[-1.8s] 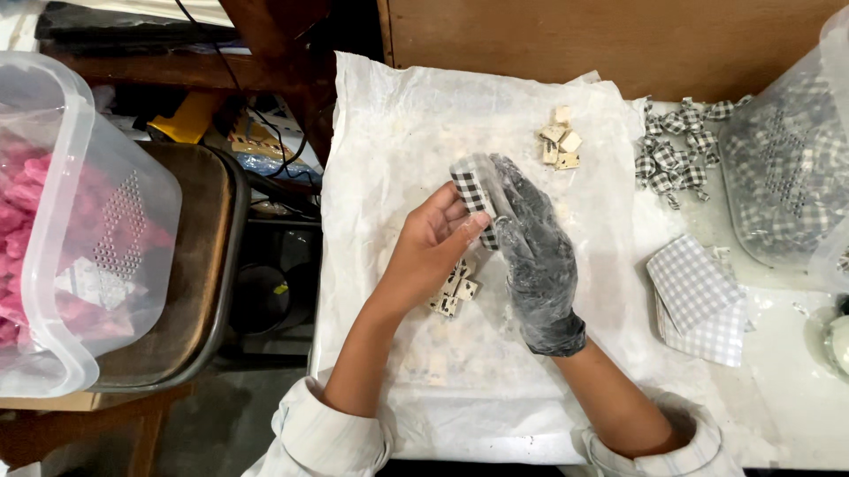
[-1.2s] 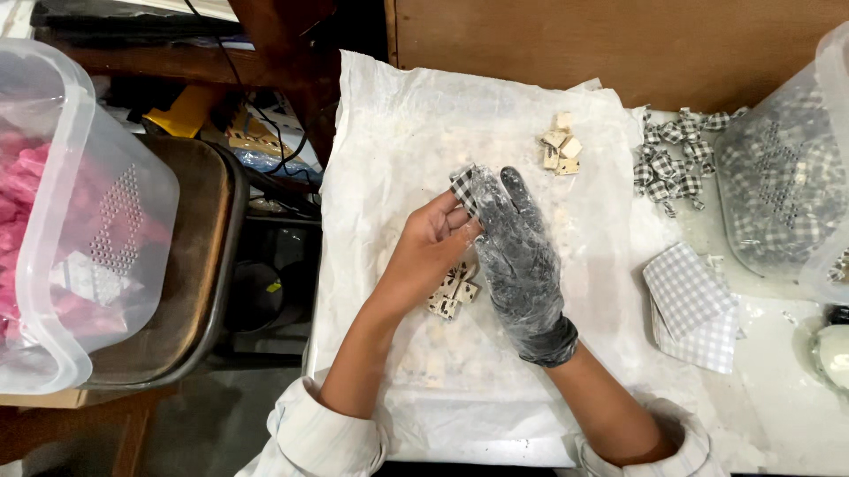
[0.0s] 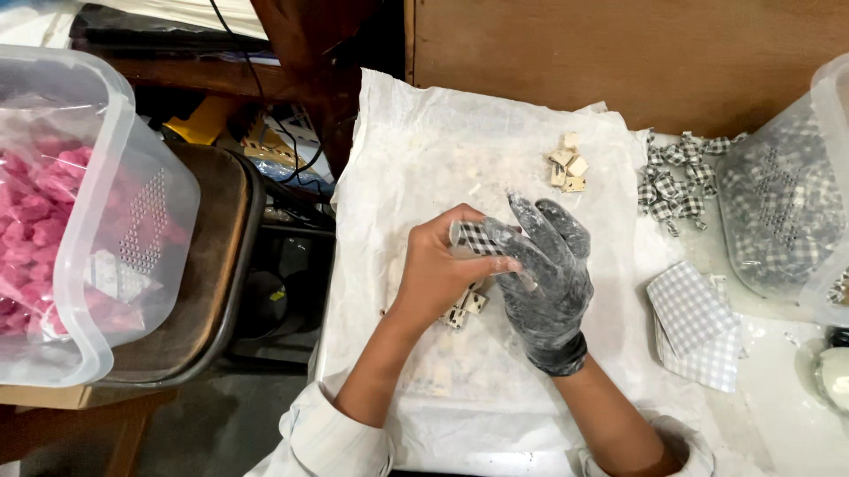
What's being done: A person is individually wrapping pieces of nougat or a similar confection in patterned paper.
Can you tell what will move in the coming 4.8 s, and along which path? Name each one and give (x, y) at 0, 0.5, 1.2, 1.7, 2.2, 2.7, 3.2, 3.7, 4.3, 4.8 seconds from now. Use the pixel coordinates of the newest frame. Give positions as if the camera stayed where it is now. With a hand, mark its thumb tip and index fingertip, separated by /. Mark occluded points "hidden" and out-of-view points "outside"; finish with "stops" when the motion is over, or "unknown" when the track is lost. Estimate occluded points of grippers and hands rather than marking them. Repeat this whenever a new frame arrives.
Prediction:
nougat in black-and-white checkered wrapper: (488, 241) (518, 233) (514, 230) (511, 247) (526, 214) (497, 209) (504, 216) (505, 234) (497, 237) (495, 235)
left hand: (508, 271)/(491, 239) (515, 253)/(507, 219) (469, 207)/(492, 196) (467, 255)/(483, 233) (510, 241)/(516, 224) (502, 235)/(497, 220) (506, 242)/(497, 221) (514, 267)/(506, 236) (509, 261)/(501, 239) (510, 257)/(496, 226)
right hand: (485, 240)/(515, 218) (514, 244)/(549, 222) (500, 234)/(512, 210) (522, 248)/(524, 220) (526, 219)/(556, 208) (508, 237)/(526, 220) (510, 233)/(551, 221) (508, 245)/(539, 232) (511, 255)/(555, 228) (508, 245)/(529, 212)

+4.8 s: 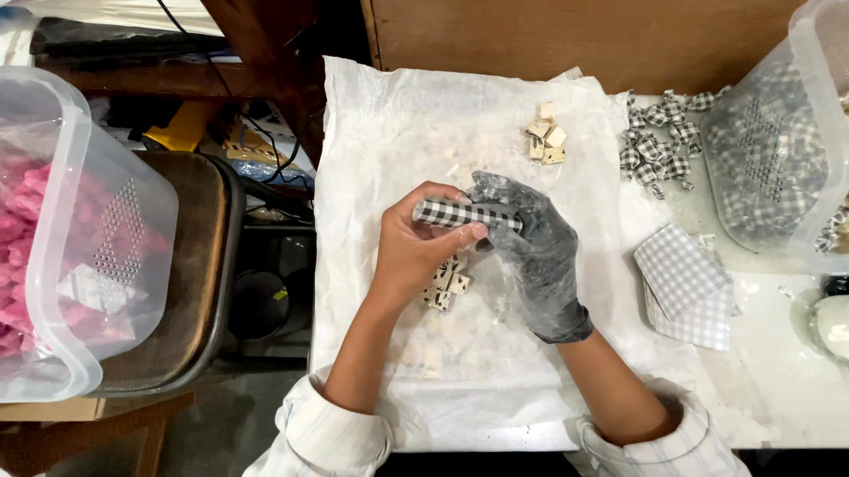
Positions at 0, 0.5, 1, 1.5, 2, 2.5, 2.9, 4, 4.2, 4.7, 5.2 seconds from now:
nougat in black-and-white checkered wrapper: (468, 216) (466, 219) (464, 214) (457, 210) (463, 213) (461, 217) (461, 220) (458, 228) (457, 223) (458, 228) (457, 235)
left hand: (481, 237)/(467, 207) (499, 241)/(483, 208) (488, 234)/(471, 204) (478, 234)/(466, 208) (485, 232)/(470, 201) (484, 235)/(470, 203) (485, 237)/(477, 204) (475, 238)/(477, 217) (472, 236)/(472, 207) (480, 252)/(476, 216) (476, 249)/(478, 225)
right hand: (484, 225)/(503, 190) (501, 216)/(512, 192) (488, 218)/(505, 190) (522, 229)/(527, 213) (496, 221)/(513, 199) (483, 220)/(495, 204) (477, 237)/(490, 209) (487, 230)/(508, 180) (481, 222)/(509, 187) (482, 231)/(497, 199) (486, 232)/(497, 186)

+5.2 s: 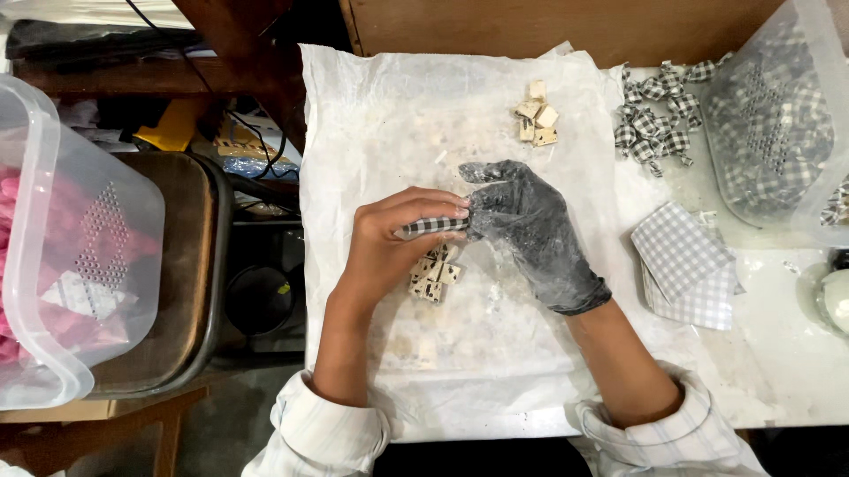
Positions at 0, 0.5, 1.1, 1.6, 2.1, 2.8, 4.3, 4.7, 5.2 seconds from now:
nougat in black-and-white checkered wrapper: (444, 224) (443, 207) (449, 205) (451, 204) (451, 213) (448, 203) (446, 203) (450, 211) (452, 218)
left hand: (464, 238)/(463, 213) (452, 214)/(450, 193) (456, 222)/(449, 201) (463, 224)/(450, 176) (459, 234)/(455, 201) (463, 225)/(453, 188) (461, 221)/(432, 167) (463, 232)/(434, 172) (461, 243)/(441, 178)
right hand: (475, 220)/(485, 171) (471, 203)/(505, 173) (477, 215)/(503, 159) (477, 218)/(508, 179) (463, 211)/(486, 162) (464, 207)/(493, 161) (465, 207)/(492, 169) (473, 219)/(491, 164) (473, 235)/(462, 192)

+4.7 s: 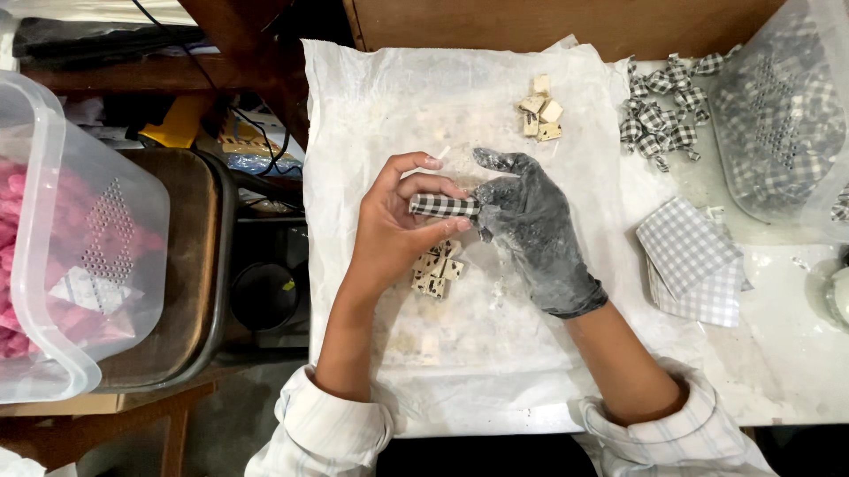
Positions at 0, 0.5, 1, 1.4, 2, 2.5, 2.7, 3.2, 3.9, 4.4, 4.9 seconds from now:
nougat in black-and-white checkered wrapper: (452, 207) (454, 214) (456, 196) (473, 216) (455, 201) (446, 200) (452, 201) (448, 206) (453, 201) (453, 196) (461, 202)
left hand: (465, 229)/(436, 168) (463, 239)/(443, 173) (469, 224)/(456, 187) (465, 230)/(452, 212) (458, 213)/(449, 189) (459, 211)/(450, 194) (459, 215)/(452, 197) (458, 223)/(454, 200) (466, 215)/(457, 187) (462, 212)/(457, 183) (467, 218)/(465, 188)
right hand: (475, 215)/(494, 160) (476, 232)/(464, 188) (467, 242)/(469, 196) (467, 236)/(479, 189) (476, 202)/(482, 179) (469, 210)/(484, 175) (468, 208)/(478, 177) (486, 208)/(490, 188) (498, 189)/(496, 173) (501, 185)/(496, 176) (475, 207)/(480, 191)

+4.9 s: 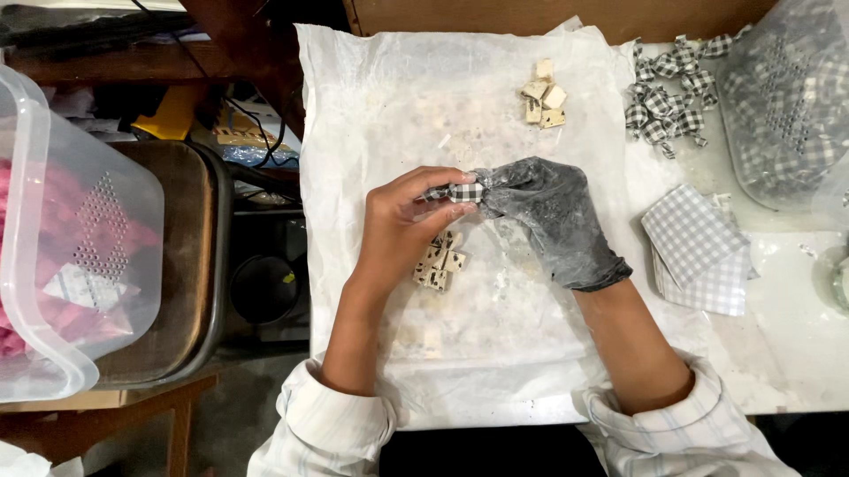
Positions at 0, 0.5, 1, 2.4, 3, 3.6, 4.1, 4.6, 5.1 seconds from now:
right hand: (478, 198)/(484, 182) (473, 197)/(484, 178) (482, 183)/(483, 171) (487, 197)/(496, 158) (479, 184)/(513, 165) (474, 188)/(517, 164) (479, 184)/(520, 136) (481, 190)/(522, 145) (477, 187)/(519, 145)

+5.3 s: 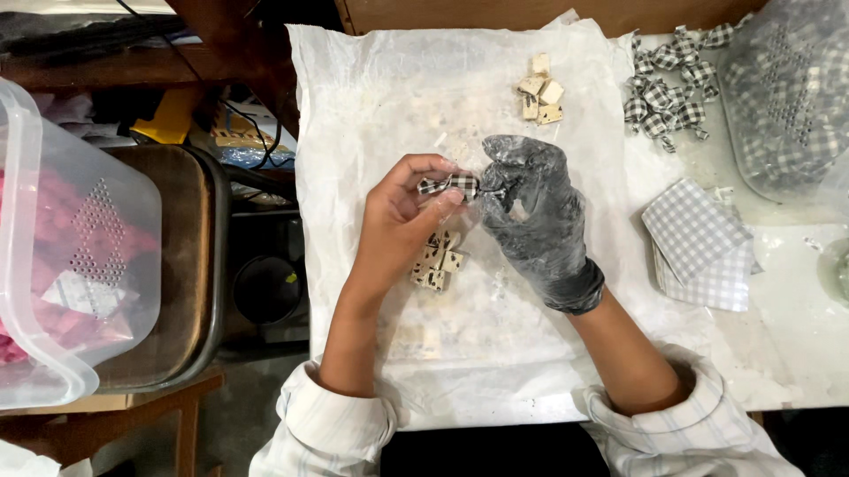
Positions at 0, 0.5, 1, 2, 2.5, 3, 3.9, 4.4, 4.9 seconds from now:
nougat in black-and-white checkered wrapper: (463, 187) (468, 193) (472, 192) (472, 203) (455, 188) (465, 190) (457, 190) (507, 143) (640, 93)
left hand: (456, 194)/(452, 169) (467, 203)/(455, 168) (470, 207)/(455, 172) (450, 208)/(439, 206) (431, 194)/(398, 182) (443, 202)/(430, 204) (432, 194)/(398, 182) (406, 162)/(381, 145) (418, 165)/(416, 159)
right hand: (468, 181)/(510, 139) (470, 180)/(515, 144) (485, 198)/(510, 140) (484, 190)/(479, 156) (466, 204)/(472, 158) (475, 191)/(494, 135) (479, 193)/(500, 154) (517, 167)/(521, 128) (645, 108)/(635, 101)

